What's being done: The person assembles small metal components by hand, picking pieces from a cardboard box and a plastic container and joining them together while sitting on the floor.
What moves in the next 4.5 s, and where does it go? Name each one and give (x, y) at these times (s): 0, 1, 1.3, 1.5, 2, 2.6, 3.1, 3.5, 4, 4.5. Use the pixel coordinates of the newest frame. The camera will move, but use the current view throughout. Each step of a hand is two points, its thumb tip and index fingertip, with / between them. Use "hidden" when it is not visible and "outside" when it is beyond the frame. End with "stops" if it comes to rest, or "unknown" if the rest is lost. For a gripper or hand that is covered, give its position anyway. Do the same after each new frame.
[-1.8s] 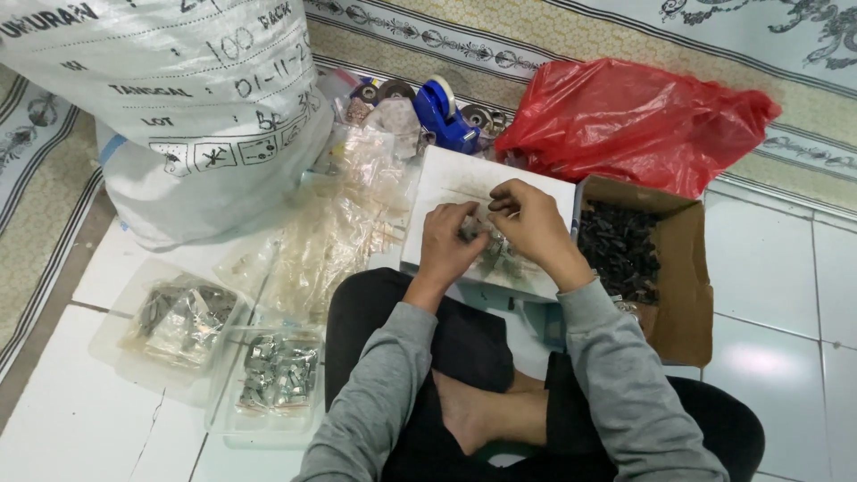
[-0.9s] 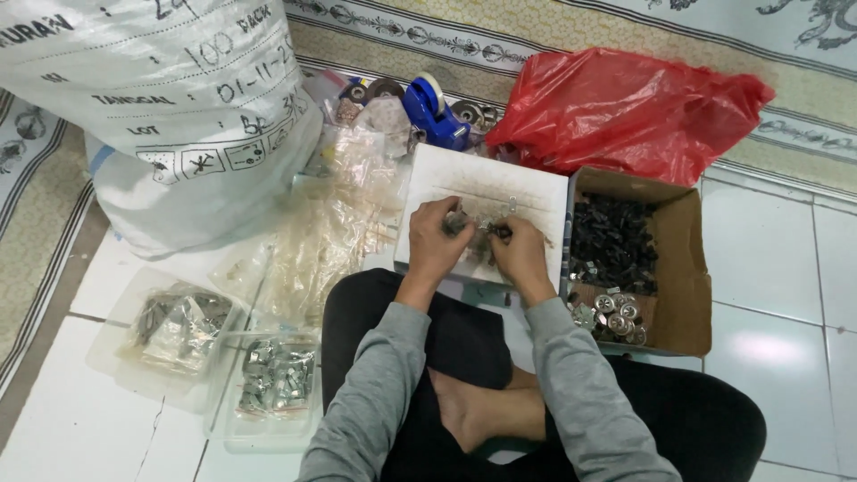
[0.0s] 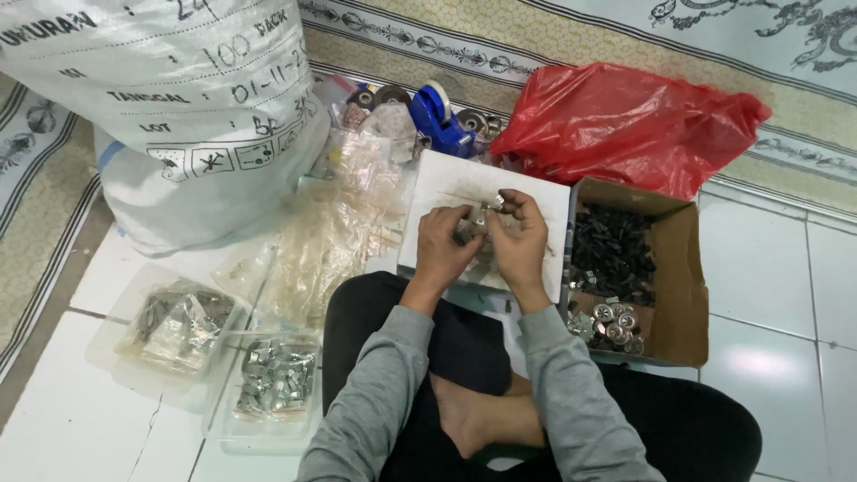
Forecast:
right hand: (490, 212)/(503, 190) (491, 239)/(487, 233) (492, 237)/(492, 234) (490, 241)/(486, 231) (489, 241)/(490, 239) (567, 249)/(565, 245) (585, 273)/(589, 268) (499, 261)/(506, 250) (493, 256)/(499, 248) (507, 208)/(511, 201)

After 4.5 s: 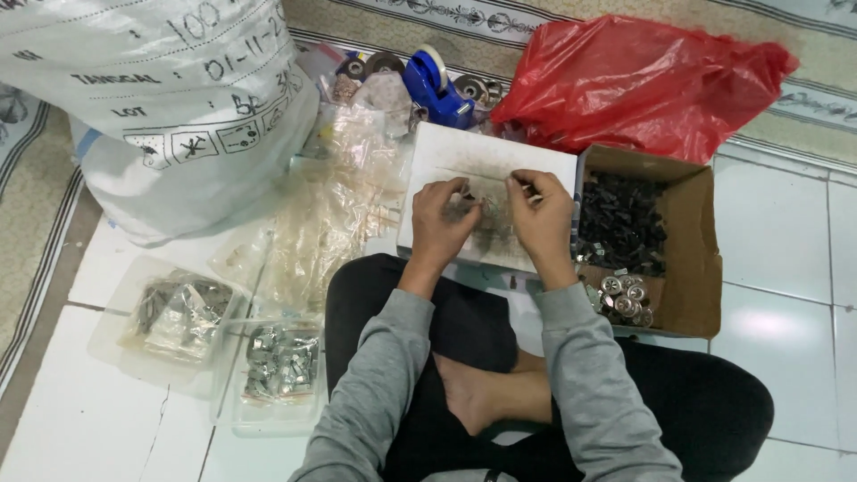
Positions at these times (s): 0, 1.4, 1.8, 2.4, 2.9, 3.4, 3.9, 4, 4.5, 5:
small clear bag of metal clips: (458, 208) (470, 210) (467, 208) (466, 210) (469, 212) (468, 211) (469, 210) (471, 211) (474, 215) (465, 208)
left hand: (478, 206)/(467, 181) (485, 215)/(476, 189) (484, 210)/(474, 185) (482, 212)/(472, 190) (486, 215)/(474, 192) (486, 215)/(475, 189) (486, 213)/(473, 190) (488, 215)/(476, 191) stops
right hand: (510, 182)/(513, 174) (486, 189)/(496, 184) (510, 199)/(514, 195) (503, 213)/(508, 207) (498, 211)/(509, 207) (493, 185)/(494, 185) (520, 206)/(519, 200) (523, 217)/(521, 213) (505, 211)/(504, 206) (520, 192)/(520, 187)

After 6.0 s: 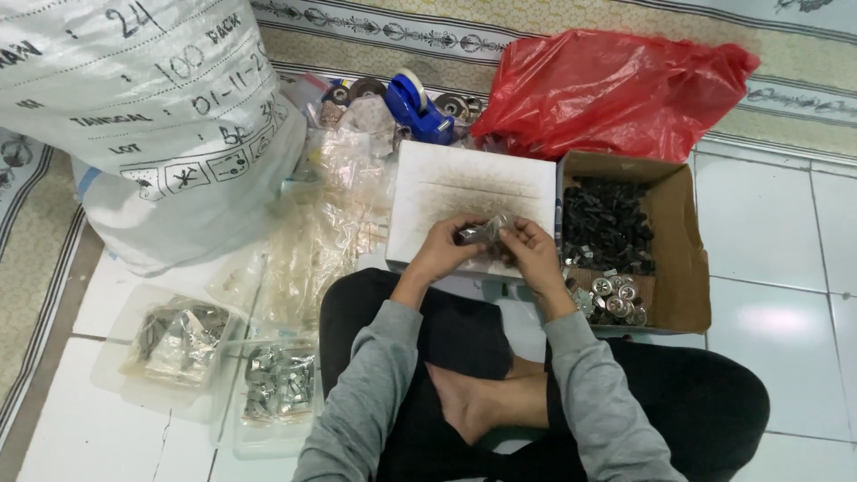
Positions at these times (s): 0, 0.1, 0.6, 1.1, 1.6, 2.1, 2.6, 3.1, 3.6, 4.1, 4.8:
left hand: (489, 248)/(487, 218) (492, 233)/(487, 218) (465, 214)/(463, 209) (479, 217)/(476, 217) (469, 222)/(460, 200) (483, 231)/(490, 217) (485, 244)/(484, 219) (497, 249)/(492, 223) (481, 227)/(484, 223) stops
right hand: (499, 231)/(505, 229) (501, 231)/(504, 233) (491, 238)/(491, 239) (498, 227)/(497, 235) (498, 233)/(499, 233) (502, 234)/(505, 222) (502, 226)/(501, 223) (511, 225)/(508, 225) (502, 233)/(501, 230) (496, 233)/(497, 229) (490, 226)/(491, 229)

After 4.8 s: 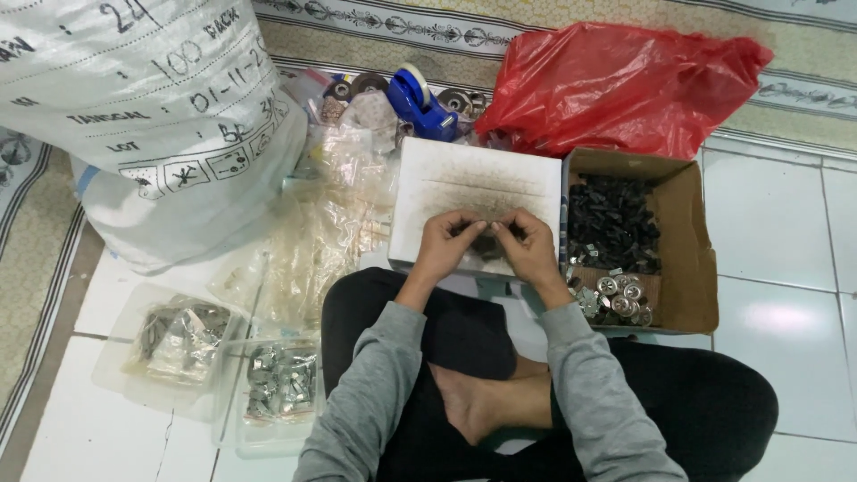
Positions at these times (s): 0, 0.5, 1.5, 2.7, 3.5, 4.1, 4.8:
small clear bag of metal clips: (487, 241) (491, 228) (487, 231) (365, 310) (286, 360) (283, 383) (283, 383)
left hand: (487, 221)/(486, 219) (471, 214)/(474, 211) (484, 241)/(487, 209) (347, 327)/(338, 312) (320, 376)/(297, 358) (437, 313)/(402, 285) (577, 305)/(581, 297)
right hand: (493, 223)/(494, 226) (502, 231)/(506, 229) (492, 252)/(492, 211) (374, 305)/(368, 287) (365, 387)/(350, 348) (618, 280)/(619, 267) (562, 297)/(556, 294)

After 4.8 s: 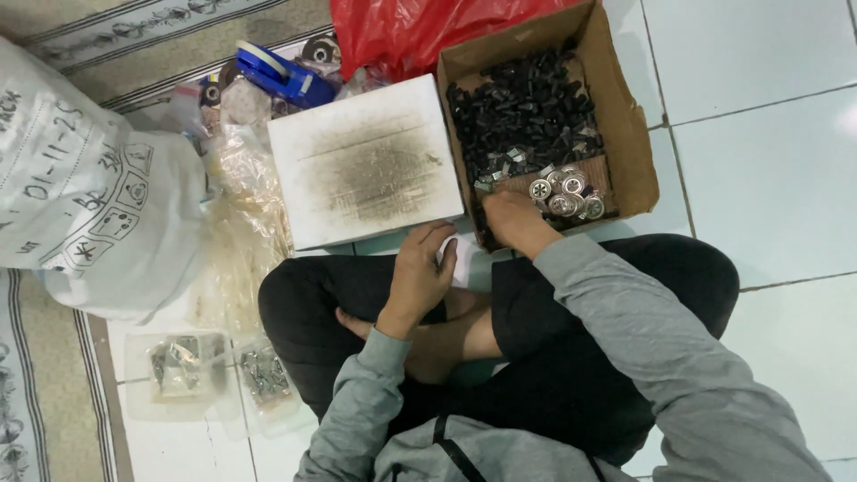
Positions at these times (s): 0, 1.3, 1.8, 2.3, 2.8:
clear packet of silver metal clips: hidden (534, 223) (511, 224) (371, 184) (359, 182)
left hand: (455, 240)/(458, 230) (514, 209)/(507, 194) (498, 202)/(490, 188) (353, 183)/(351, 169) (335, 189)/(335, 159)
right hand: (497, 215)/(494, 214) (519, 202)/(515, 184) (495, 199)/(496, 184) (375, 173)/(373, 157) (387, 158)/(367, 144)

